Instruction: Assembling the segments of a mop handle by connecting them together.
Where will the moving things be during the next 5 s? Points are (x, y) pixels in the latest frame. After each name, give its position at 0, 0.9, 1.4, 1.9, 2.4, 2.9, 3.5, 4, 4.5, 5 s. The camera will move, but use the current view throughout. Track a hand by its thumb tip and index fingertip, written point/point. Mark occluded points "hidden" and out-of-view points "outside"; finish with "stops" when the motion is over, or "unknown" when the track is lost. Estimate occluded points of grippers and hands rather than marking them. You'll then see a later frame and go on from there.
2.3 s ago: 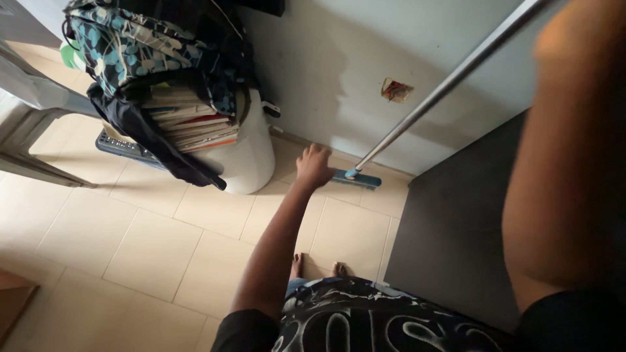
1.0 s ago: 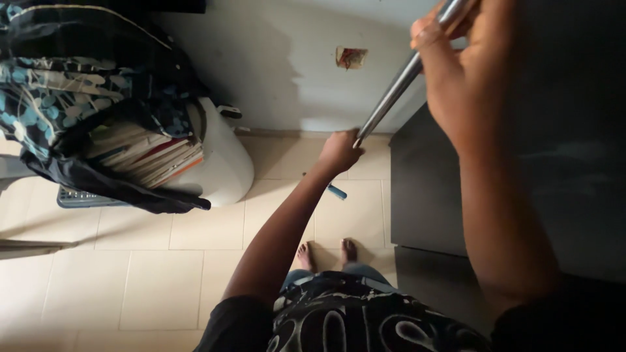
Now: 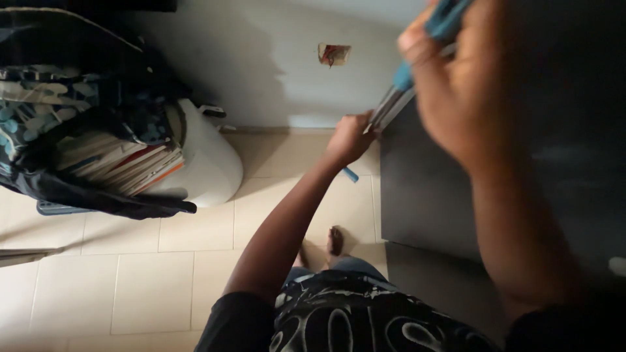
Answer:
teal broom with metal handle: (379, 117) (343, 129) (333, 125) (282, 140) (246, 156) (245, 176) (264, 157) (284, 177) (301, 186) (318, 207)
left hand: (376, 130)/(374, 118) (340, 148)/(336, 139) (335, 137)/(331, 126) (304, 148)/(296, 142) (267, 161)/(261, 158) (258, 178)/(257, 174) (273, 161)/(273, 155) (288, 170)/(283, 168) (292, 198)/(289, 191) (302, 210)/(299, 197)
right hand: (418, 43)/(432, 25) (363, 48)/(381, 35) (345, 68)/(361, 58) (269, 154)/(275, 134) (229, 174)/(231, 154) (204, 164)/(210, 144) (227, 130)/(237, 113) (255, 155)/(261, 132) (307, 143)/(321, 122) (345, 158)/(362, 140)

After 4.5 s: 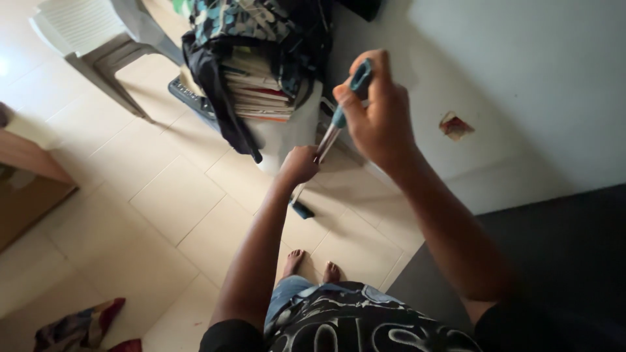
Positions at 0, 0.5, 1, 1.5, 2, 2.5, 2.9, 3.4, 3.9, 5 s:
teal broom with metal handle: (325, 147) (325, 161) (338, 176) (310, 180) (281, 176) (271, 161) (269, 168) (248, 172) (243, 163) (234, 180)
left hand: (316, 166)/(318, 160) (316, 175)/(321, 164) (342, 186)/(342, 177) (316, 188)/(316, 180) (285, 184)/(292, 172) (281, 175)/(284, 165) (286, 181)/(288, 173) (263, 182)/(263, 172) (260, 175)/(258, 166) (252, 185)/(254, 181)
right hand: (339, 85)/(358, 71) (353, 90)/(371, 81) (319, 122)/(346, 107) (293, 125)/(321, 115) (270, 117)/(300, 110) (247, 110)/(265, 91) (219, 133)/(231, 115) (210, 138)/(222, 119) (206, 102)/(229, 82) (186, 153)/(220, 131)

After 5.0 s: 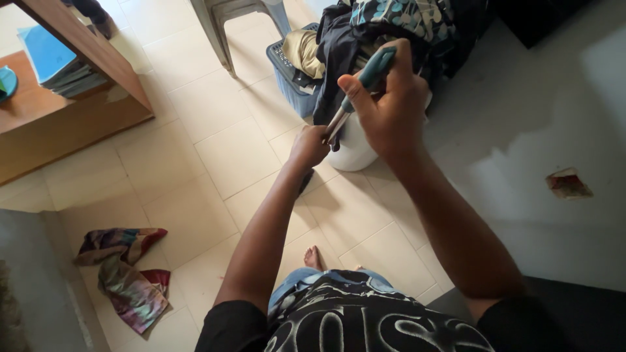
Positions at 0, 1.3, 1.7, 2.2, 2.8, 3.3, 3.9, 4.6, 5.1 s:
teal broom with metal handle: (333, 128) (306, 124) (348, 161) (388, 249) (412, 332) (411, 334) (406, 342) (408, 348) (395, 351)
left hand: (329, 143)/(332, 140) (306, 134)/(306, 133) (335, 166)/(335, 160) (364, 235)/(361, 227) (383, 309)/(385, 301) (382, 310)/(383, 300) (367, 298)/(365, 294) (374, 322)/(372, 310) (366, 326)/(366, 315)
right hand: (340, 77)/(377, 67) (305, 87)/(331, 63) (388, 137)/(402, 109) (455, 278)/(450, 233) outside/(454, 350) outside outside outside outside

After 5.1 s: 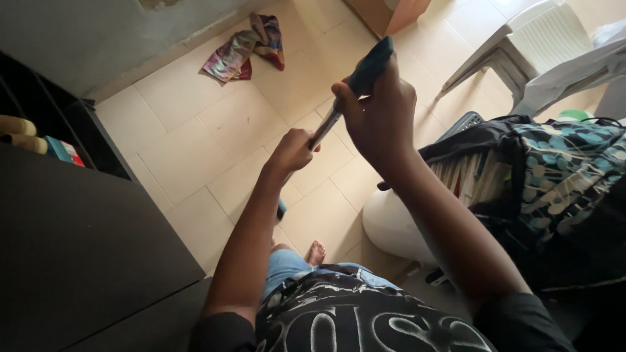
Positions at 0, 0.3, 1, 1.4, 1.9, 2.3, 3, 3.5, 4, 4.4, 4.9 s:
teal broom with metal handle: (320, 134) (324, 134) (313, 128) (279, 122) (244, 114) (240, 105) (236, 90) (219, 78) (237, 53) (243, 28) (231, 20)
left hand: (308, 148)/(316, 148) (320, 143)/(328, 142) (316, 137)/(317, 132) (280, 139)/(280, 132) (249, 128)/(251, 127) (260, 120)/(261, 113) (256, 109)/(256, 102) (225, 97)/(227, 98) (251, 79)/(252, 75) (259, 65)/(257, 61) (230, 53)/(232, 42)
right hand: (338, 81)/(367, 63) (328, 95)/(356, 70) (302, 86)/(337, 53) (286, 53)/(317, 29) (237, 63)/(255, 40) (199, 69)/(212, 28) (192, 28)/outside (214, 12)/outside outside outside outside

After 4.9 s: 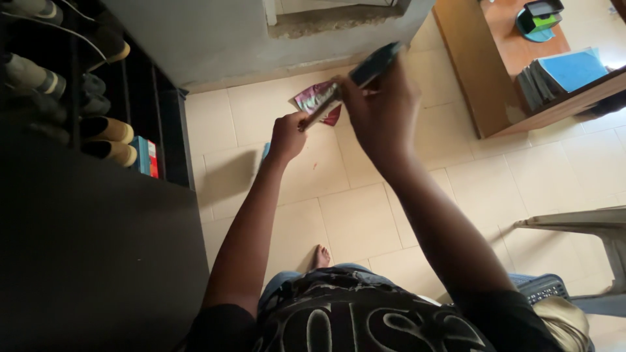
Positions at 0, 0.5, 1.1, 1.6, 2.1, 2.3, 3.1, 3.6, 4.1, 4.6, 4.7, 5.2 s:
teal broom with metal handle: (313, 117) (324, 119) (336, 115) (305, 93) (282, 83) (292, 84) (305, 87) (267, 70) (261, 78) (292, 81) (301, 82) (321, 90)
left hand: (305, 128)/(311, 120) (322, 130)/(327, 124) (341, 133)/(338, 128) (311, 107)/(314, 92) (283, 99)/(293, 84) (302, 100)/(306, 93) (319, 111)/(318, 105) (273, 89)/(279, 86) (263, 94)/(266, 93) (307, 92)/(317, 84) (312, 102)/(318, 96) (333, 114)/(338, 107)
right hand: (341, 76)/(368, 60) (336, 73)/(378, 37) (336, 64)/(373, 27) (329, 45)/(353, 23) (290, 48)/(313, 33) (295, 40)/(320, 20) (288, 37)/outside (272, 20)/(293, 8) (259, 40)/(282, 30) (283, 35)/(314, 4) (290, 34)/outside (302, 23)/outside

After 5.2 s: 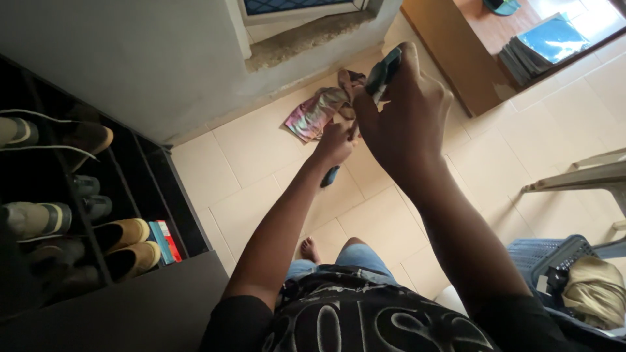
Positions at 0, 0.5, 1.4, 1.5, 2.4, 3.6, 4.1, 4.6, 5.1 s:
teal broom with metal handle: (354, 128) (380, 117) (425, 112) (431, 111) (462, 105) (480, 118) (478, 97) (467, 88) (467, 84)
left hand: (354, 139)/(358, 131) (368, 133)/(367, 130) (407, 129)/(408, 122) (414, 130)/(413, 122) (431, 129)/(435, 118) (455, 139)/(455, 133) (444, 119)/(454, 109) (437, 114)/(444, 109) (448, 111)/(456, 108)
right hand: (356, 83)/(394, 51) (441, 64)/(488, 17) (485, 69)/(515, 56) (487, 69)/(520, 53) (573, 43)/(613, 16) (549, 80)/(582, 60) (595, 37)/outside (556, 37)/(578, 25) (523, 31)/(547, 16)

